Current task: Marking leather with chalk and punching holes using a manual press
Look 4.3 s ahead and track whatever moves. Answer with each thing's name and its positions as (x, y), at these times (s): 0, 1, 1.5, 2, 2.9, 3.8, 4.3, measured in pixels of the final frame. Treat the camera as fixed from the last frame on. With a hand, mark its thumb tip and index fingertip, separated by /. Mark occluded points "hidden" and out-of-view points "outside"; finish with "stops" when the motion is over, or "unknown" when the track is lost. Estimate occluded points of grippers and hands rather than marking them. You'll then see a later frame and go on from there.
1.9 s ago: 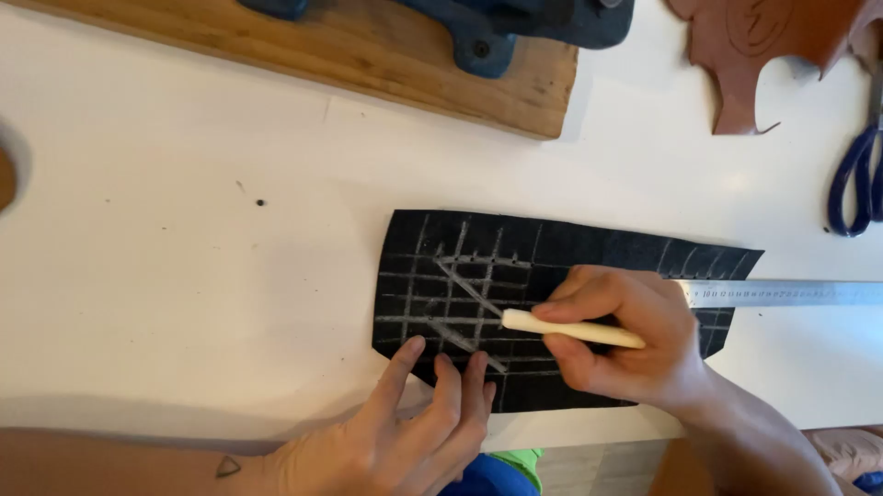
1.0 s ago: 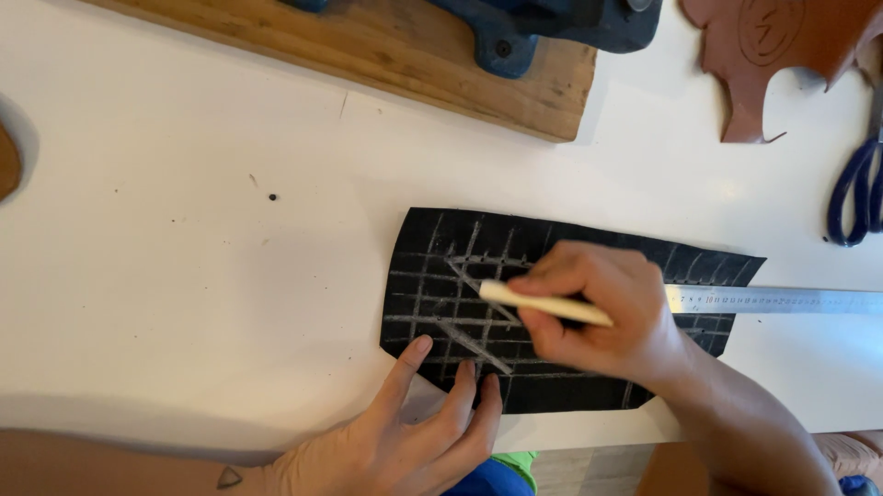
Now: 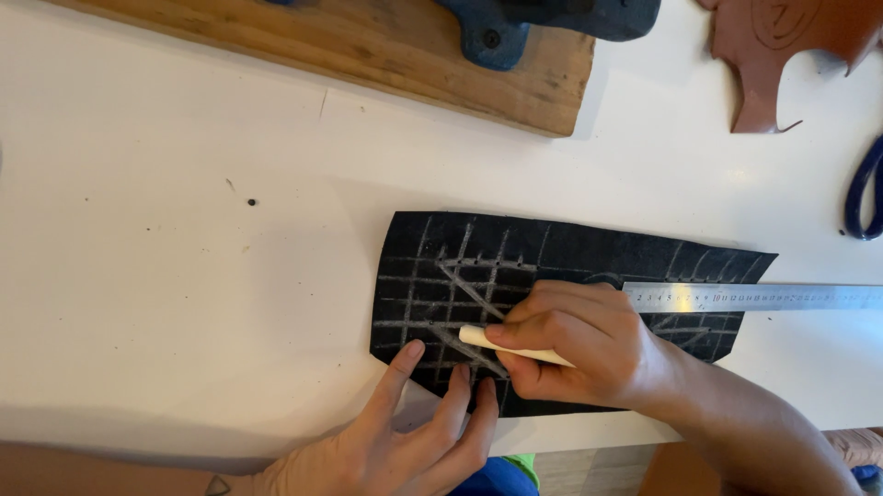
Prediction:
white chalk stick: (517, 347) (509, 337) (529, 329) (515, 336) (558, 320) (615, 270) (616, 266)
left hand: (477, 403)/(488, 379) (471, 402)/(486, 378) (474, 404)/(490, 377) (473, 400)/(490, 380) (463, 412)/(487, 388) stops
right hand: (497, 344)/(500, 330) (483, 332)/(488, 319) (505, 338)/(503, 311) (488, 332)/(491, 318) (539, 331)/(530, 303) (610, 276)/(599, 256) (612, 276)/(600, 252)

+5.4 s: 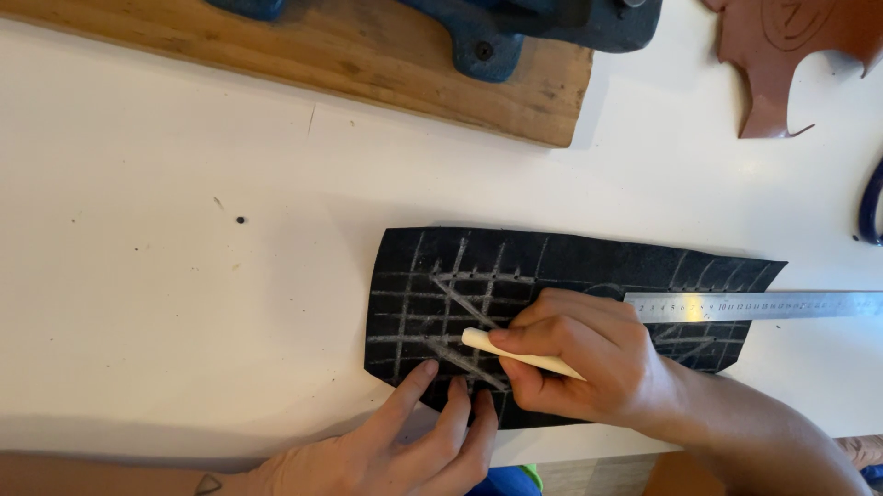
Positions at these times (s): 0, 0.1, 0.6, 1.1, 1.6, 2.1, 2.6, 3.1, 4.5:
white chalk stick: (523, 354) (522, 355) (518, 363) (800, 230) (783, 263) outside outside stops
black leather piece with chalk lines: (563, 328) (563, 328) (563, 328) (563, 328) (563, 328) (479, 300) (447, 298) (532, 271) (531, 306)
steel ruler: (803, 304) (803, 304) (803, 304) (803, 304) (789, 299) (841, 218) (833, 217) stops
blue hand press on wooden base: (417, 32) (417, 32) (417, 32) (417, 32) (417, 32) (417, 32) (417, 32) (483, 6) (505, 72)
left hand: (443, 432)/(487, 419) (442, 434)/(488, 414) (450, 438)/(489, 410) (432, 443)/(473, 431) (475, 479)/(500, 425) (426, 411)/(437, 384) unknown
right hand: (498, 350)/(504, 333) (498, 350)/(505, 335) (497, 358)/(500, 344) (805, 244)/(787, 192) (681, 299)/(712, 268) (789, 178)/(806, 162) (635, 291)/(673, 286) (726, 116)/(726, 78) (672, 132)/(674, 75)

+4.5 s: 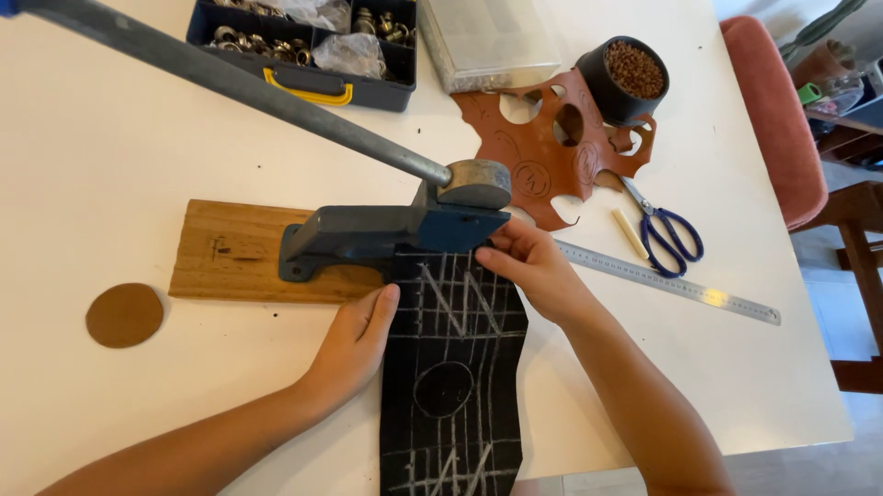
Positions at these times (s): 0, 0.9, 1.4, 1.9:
black leather piece with chalk lines: (450, 375) (430, 378) (437, 365) (428, 361)
left hand: (382, 294)/(405, 318) (397, 293)/(381, 331) (397, 291)/(378, 328) (400, 290)/(389, 317)
right hand: (471, 249)/(463, 225) (477, 289)/(463, 274) (463, 248)/(460, 225) outside

